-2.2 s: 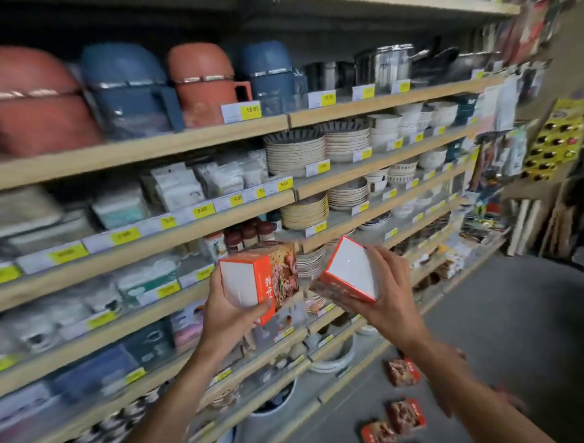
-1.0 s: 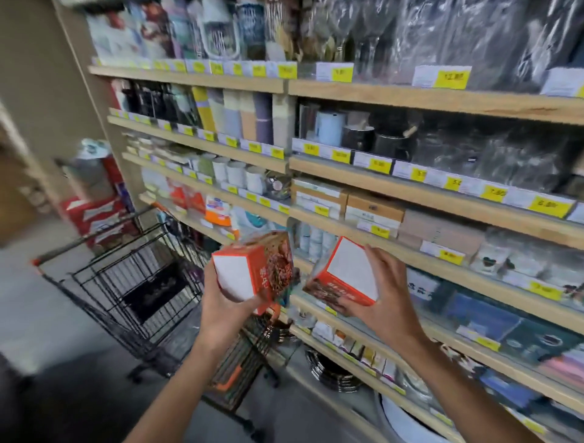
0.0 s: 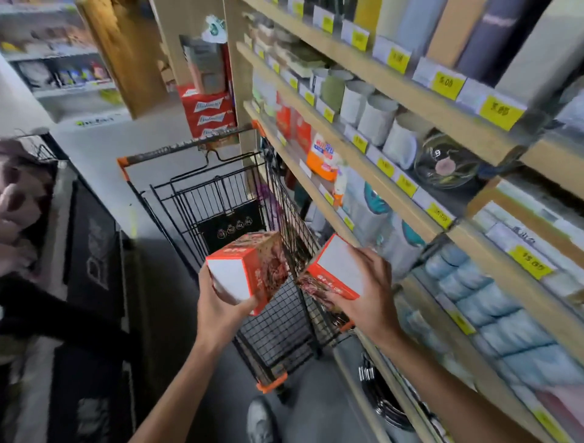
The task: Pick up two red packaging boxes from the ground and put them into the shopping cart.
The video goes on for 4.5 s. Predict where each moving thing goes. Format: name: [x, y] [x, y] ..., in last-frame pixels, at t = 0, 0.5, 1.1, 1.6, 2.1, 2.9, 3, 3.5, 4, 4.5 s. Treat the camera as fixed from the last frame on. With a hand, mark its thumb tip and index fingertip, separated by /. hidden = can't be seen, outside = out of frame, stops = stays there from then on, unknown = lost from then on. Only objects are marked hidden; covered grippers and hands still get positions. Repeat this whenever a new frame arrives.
red packaging box: [331, 272] [325, 292] [312, 304] [318, 314] [323, 323] [321, 313] [322, 313] [325, 312] [322, 305] [325, 310]
red packaging box: [247, 271] [251, 270] [262, 285] [260, 289] [271, 292] [282, 322] [292, 325] [307, 323] [307, 317] [310, 322]
left hand: [267, 299]/[225, 257] [267, 289]/[237, 262] [275, 300]/[253, 277] [274, 301]/[246, 282] [286, 304]/[258, 284] [298, 323]/[272, 315] [308, 326]/[282, 318] [320, 317]/[294, 319] [303, 310]/[278, 300] [286, 225]/[287, 199]
right hand: [329, 296]/[349, 247] [317, 298]/[329, 262] [304, 304]/[310, 280] [315, 318]/[310, 291] [323, 333]/[319, 297] [313, 309]/[318, 284] [315, 308]/[320, 282] [321, 309]/[324, 288] [315, 301]/[316, 276] [311, 238]/[320, 214]

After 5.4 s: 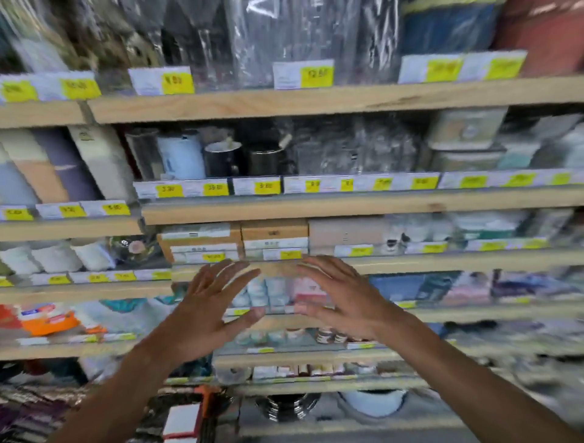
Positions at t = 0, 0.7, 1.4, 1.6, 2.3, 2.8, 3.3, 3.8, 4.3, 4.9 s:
left hand: [256, 311]/[260, 268] outside outside outside outside outside outside outside outside outside
right hand: [298, 303]/[294, 268] outside outside outside unknown

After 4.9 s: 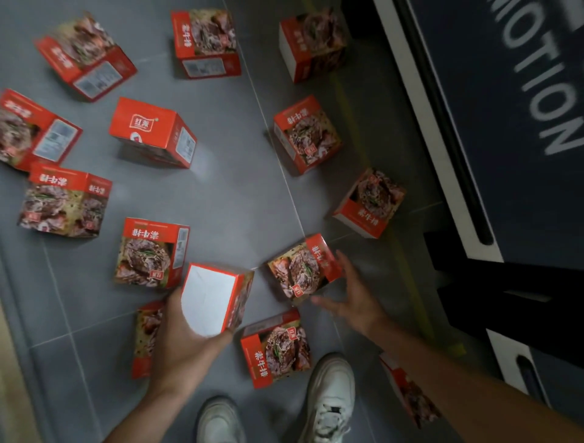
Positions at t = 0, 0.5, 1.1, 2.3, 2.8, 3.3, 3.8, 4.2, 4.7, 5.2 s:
red packaging box: [216, 300] [228, 296] [189, 309] hidden hidden hidden hidden hidden hidden hidden
red packaging box: [305, 268] [302, 268] [307, 288] hidden hidden hidden hidden hidden hidden hidden
left hand: [237, 333]/[197, 282] [241, 333]/[210, 284] [205, 353]/[171, 297] unknown
right hand: [310, 303]/[332, 253] [301, 276]/[316, 253] [303, 311]/[340, 263] unknown

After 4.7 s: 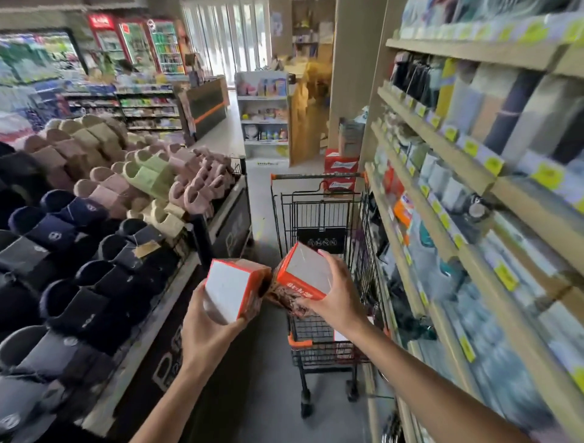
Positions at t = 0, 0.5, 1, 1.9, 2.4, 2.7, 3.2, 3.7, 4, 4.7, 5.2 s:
red packaging box: [237, 290] [289, 232] [312, 233] [319, 265] [323, 271] [322, 272] [324, 286] [340, 300] stops
red packaging box: [301, 279] [334, 244] [357, 252] [352, 293] [356, 310] [358, 312] [357, 304] [358, 294] [358, 293] [357, 297] [357, 297]
left hand: [252, 320]/[217, 280] [297, 258]/[279, 231] [317, 254]/[301, 233] [325, 279]/[311, 267] [327, 291]/[318, 269] [327, 289]/[316, 271] [332, 299]/[317, 290] [350, 307]/[332, 306] [353, 308]/[336, 313] [330, 219]/[338, 208] [369, 224]/[388, 222]
right hand: [295, 301]/[320, 251] [329, 258]/[353, 229] [351, 261]/[374, 239] [343, 294]/[361, 283] [347, 312]/[366, 303] [347, 309]/[371, 307] [347, 305]/[369, 295] [353, 294]/[369, 282] [351, 291]/[366, 280] [345, 221]/[359, 217] [384, 238]/[418, 237]

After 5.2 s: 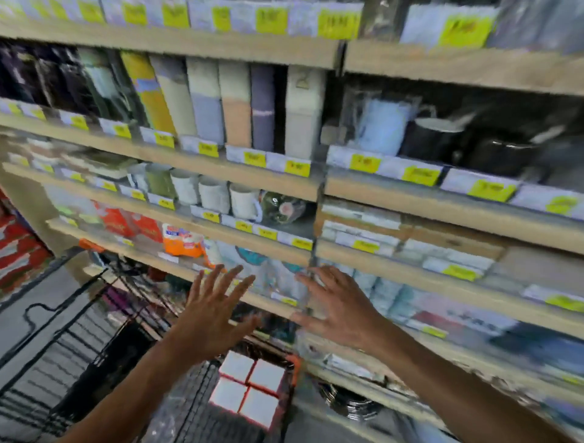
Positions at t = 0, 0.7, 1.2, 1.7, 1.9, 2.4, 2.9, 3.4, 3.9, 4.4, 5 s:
left hand: [260, 317]/[253, 287] outside unknown
right hand: [294, 314]/[298, 275] outside unknown

